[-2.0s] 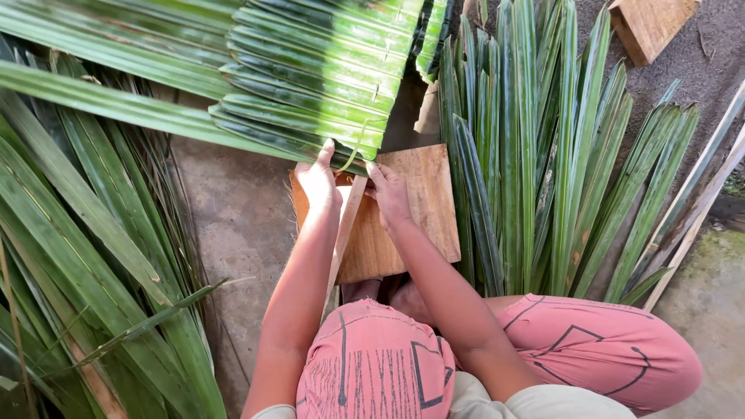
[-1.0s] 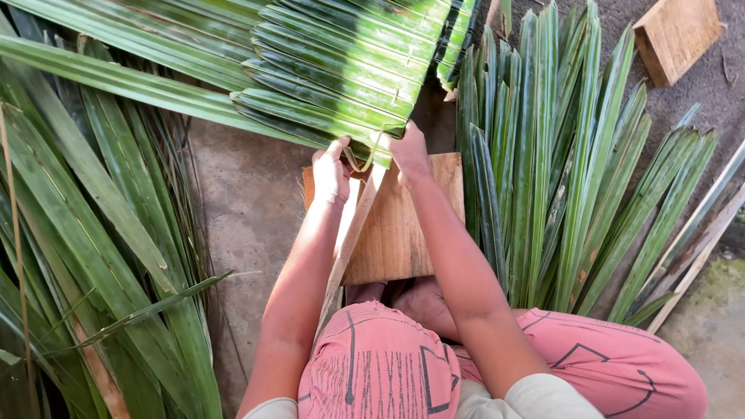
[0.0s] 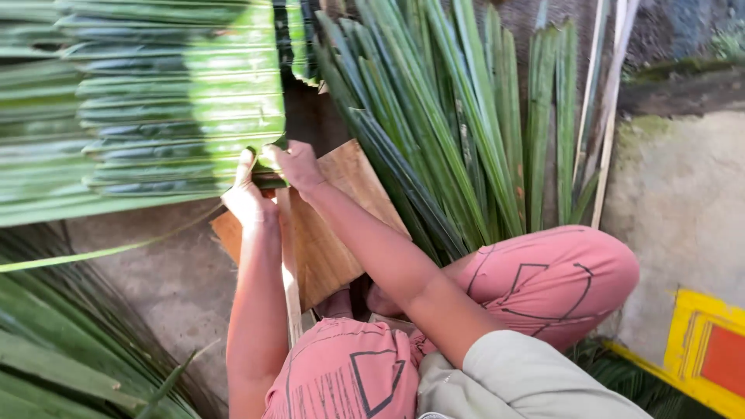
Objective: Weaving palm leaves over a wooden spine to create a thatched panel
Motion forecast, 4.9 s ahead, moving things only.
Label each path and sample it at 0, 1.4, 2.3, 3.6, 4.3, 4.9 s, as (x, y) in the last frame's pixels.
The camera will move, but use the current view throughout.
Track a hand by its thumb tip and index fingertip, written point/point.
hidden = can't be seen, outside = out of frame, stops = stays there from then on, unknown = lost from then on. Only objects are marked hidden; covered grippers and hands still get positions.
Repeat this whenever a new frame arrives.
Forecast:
long green palm leaf: hidden (449, 75) (373, 152) stops
left hand: (242, 151)/(247, 160) (228, 235)/(223, 228) (226, 235)/(222, 227) (229, 235)/(225, 224) (226, 243)/(222, 235) (222, 240)/(219, 232)
right hand: (272, 148)/(271, 148) (460, 107)/(463, 107) (428, 131)/(445, 119) (486, 90)/(490, 80) (422, 146)/(441, 128) (441, 114)/(455, 89)

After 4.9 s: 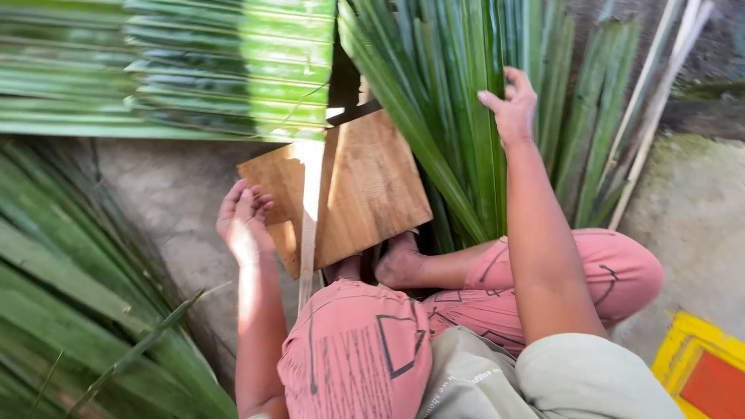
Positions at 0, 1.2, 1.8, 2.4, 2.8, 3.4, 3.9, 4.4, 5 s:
long green palm leaf: hidden (423, 77) (367, 185) (342, 166) (348, 163) (354, 165) (356, 164) (359, 160) (364, 162)
left hand: (244, 193)/(242, 184) (244, 194)/(242, 185) (346, 246)/(335, 225) (241, 161)/(245, 166) (246, 157)/(249, 162) (256, 149)/(264, 160) (284, 146)/(289, 159) (288, 145)/(290, 161) (290, 146)/(293, 166)
right hand: (481, 96)/(500, 70) (434, 119)/(445, 116) (373, 177)/(374, 171) (314, 159)/(318, 154) (315, 156)/(318, 147) (316, 156)/(318, 145) (318, 153)/(319, 144) stops

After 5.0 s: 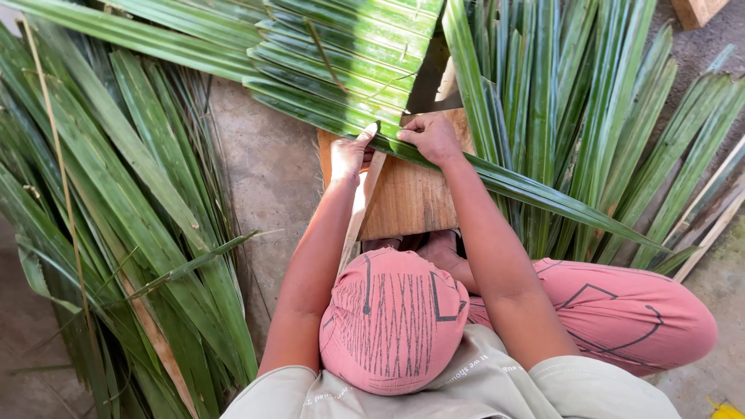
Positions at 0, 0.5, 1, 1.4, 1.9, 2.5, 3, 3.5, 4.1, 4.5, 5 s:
thatched palm panel on wooden spine: (343, 52) (343, 52) (343, 52) (343, 52) (343, 52) (343, 52) (332, 51) (341, 46) (333, 37) (338, 34) (334, 30)
long green palm leaf: (436, 156) (437, 157) (438, 150) (443, 154) (445, 157) (445, 157) (413, 123) (260, 96) (262, 109) (265, 104) (261, 94)
left hand: (374, 124)/(369, 144) (372, 128)/(367, 147) (362, 126)/(355, 145) (368, 123)/(365, 139) (363, 125)/(360, 135) (363, 129)/(361, 137) (320, 141)/(332, 147) (223, 104)/(223, 101) (341, 105)/(345, 118) (343, 101)/(347, 112) (344, 98)/(350, 109)
right hand: (400, 135)/(403, 130) (396, 139)/(406, 132) (392, 161)/(409, 135) (393, 158)/(411, 139) (389, 158)/(404, 143) (372, 137)/(379, 140) (371, 124)/(377, 123) (375, 121)/(381, 119) (383, 138)/(384, 142) (393, 129)/(387, 133) (395, 113)/(390, 119)

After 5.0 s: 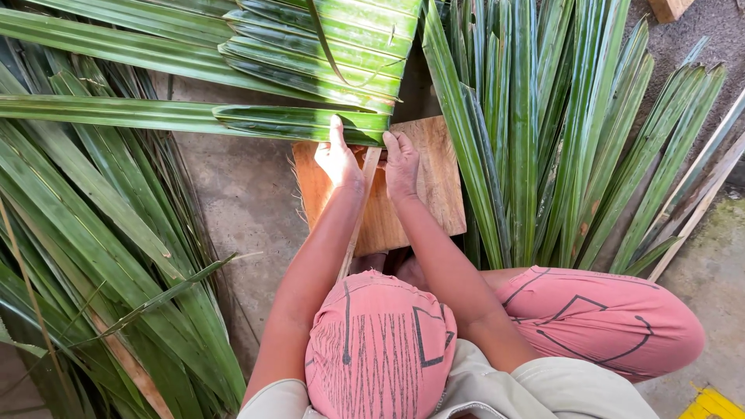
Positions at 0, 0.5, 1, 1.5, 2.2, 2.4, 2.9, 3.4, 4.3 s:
thatched palm panel on wooden spine: (320, 56) (326, 51) (328, 44) (336, 40) (335, 44) (329, 44) (328, 44) (327, 53) (320, 45)
long green palm leaf: (247, 120) (249, 118) (253, 113) (257, 113) (260, 120) (255, 115) (256, 107) (247, 109) (241, 105)
left hand: (333, 119)/(340, 130) (340, 120)/(341, 132) (344, 129)/(350, 151) (339, 98)/(343, 107) (350, 98)/(358, 114) (365, 102)/(370, 115) (364, 102)/(371, 116) (343, 136)/(343, 129) (354, 117)/(356, 102)

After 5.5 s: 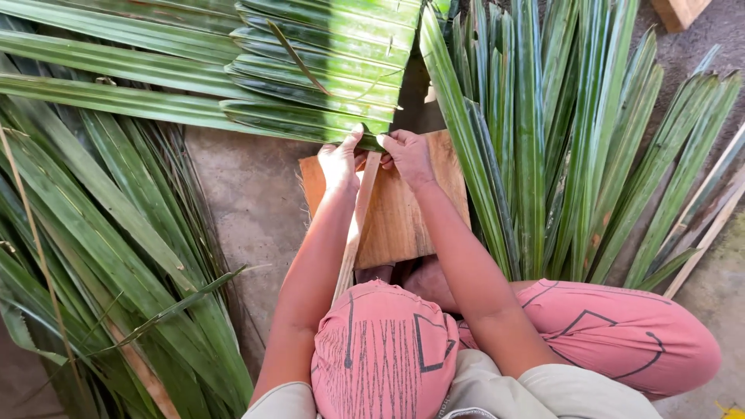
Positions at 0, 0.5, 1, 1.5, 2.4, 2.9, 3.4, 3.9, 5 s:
thatched palm panel on wooden spine: (320, 64) (319, 66) (321, 75) stops
long green palm leaf: (247, 116) (251, 118) (255, 117) (250, 121) (251, 118) (255, 115) (257, 110) (253, 113) (261, 110)
left hand: (358, 128)/(349, 132) (354, 123)/(344, 126) (347, 129)/(340, 131) (344, 124)/(340, 128) (347, 127)/(346, 131) (351, 121)/(348, 123) (353, 118)/(350, 120) (368, 110)/(350, 119) (375, 115)/(352, 118)
right hand: (383, 140)/(383, 145) (379, 154)/(379, 157) (385, 156)/(381, 159) (382, 156)/(393, 109) (382, 133)/(396, 111) (373, 112)/(383, 111) (373, 113)/(383, 118) (389, 153)/(396, 106) (394, 162)/(397, 106)

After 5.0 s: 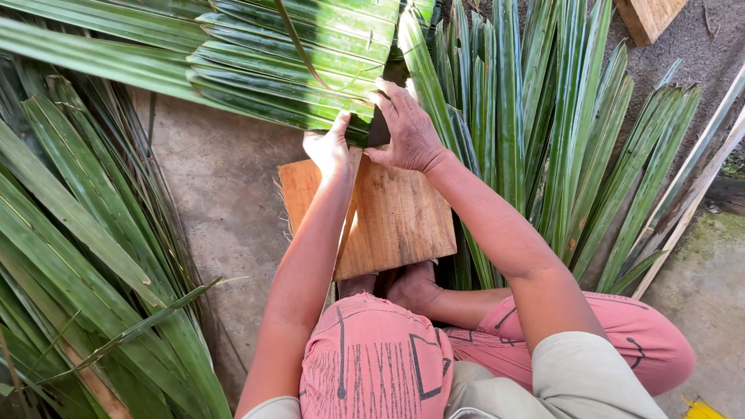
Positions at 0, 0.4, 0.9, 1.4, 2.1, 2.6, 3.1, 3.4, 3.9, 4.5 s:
thatched palm panel on wooden spine: (291, 61) (297, 54) (297, 53) (301, 51) (302, 61) (302, 58) (292, 54) (291, 49) stops
long green palm leaf: (227, 93) (231, 95) (231, 110) (227, 107) (225, 107) (230, 108) (226, 103) (225, 109) stops
left hand: (351, 104)/(326, 106) (344, 109)/(324, 110) (330, 113)/(320, 120) (332, 118)/(323, 119) (337, 112)/(321, 113) (329, 115)/(321, 120) (320, 111)/(316, 118) (317, 103)/(310, 112) (321, 109)/(313, 113) (319, 105)/(313, 118)
right hand: (370, 153)/(373, 94) (371, 153)/(375, 92) (373, 148)/(376, 90) (344, 112)/(363, 89) (371, 103)/(381, 110) (378, 122)/(391, 130) (367, 130)/(359, 137) (365, 123)/(360, 116) (372, 114)/(365, 112) (363, 136)/(356, 137)

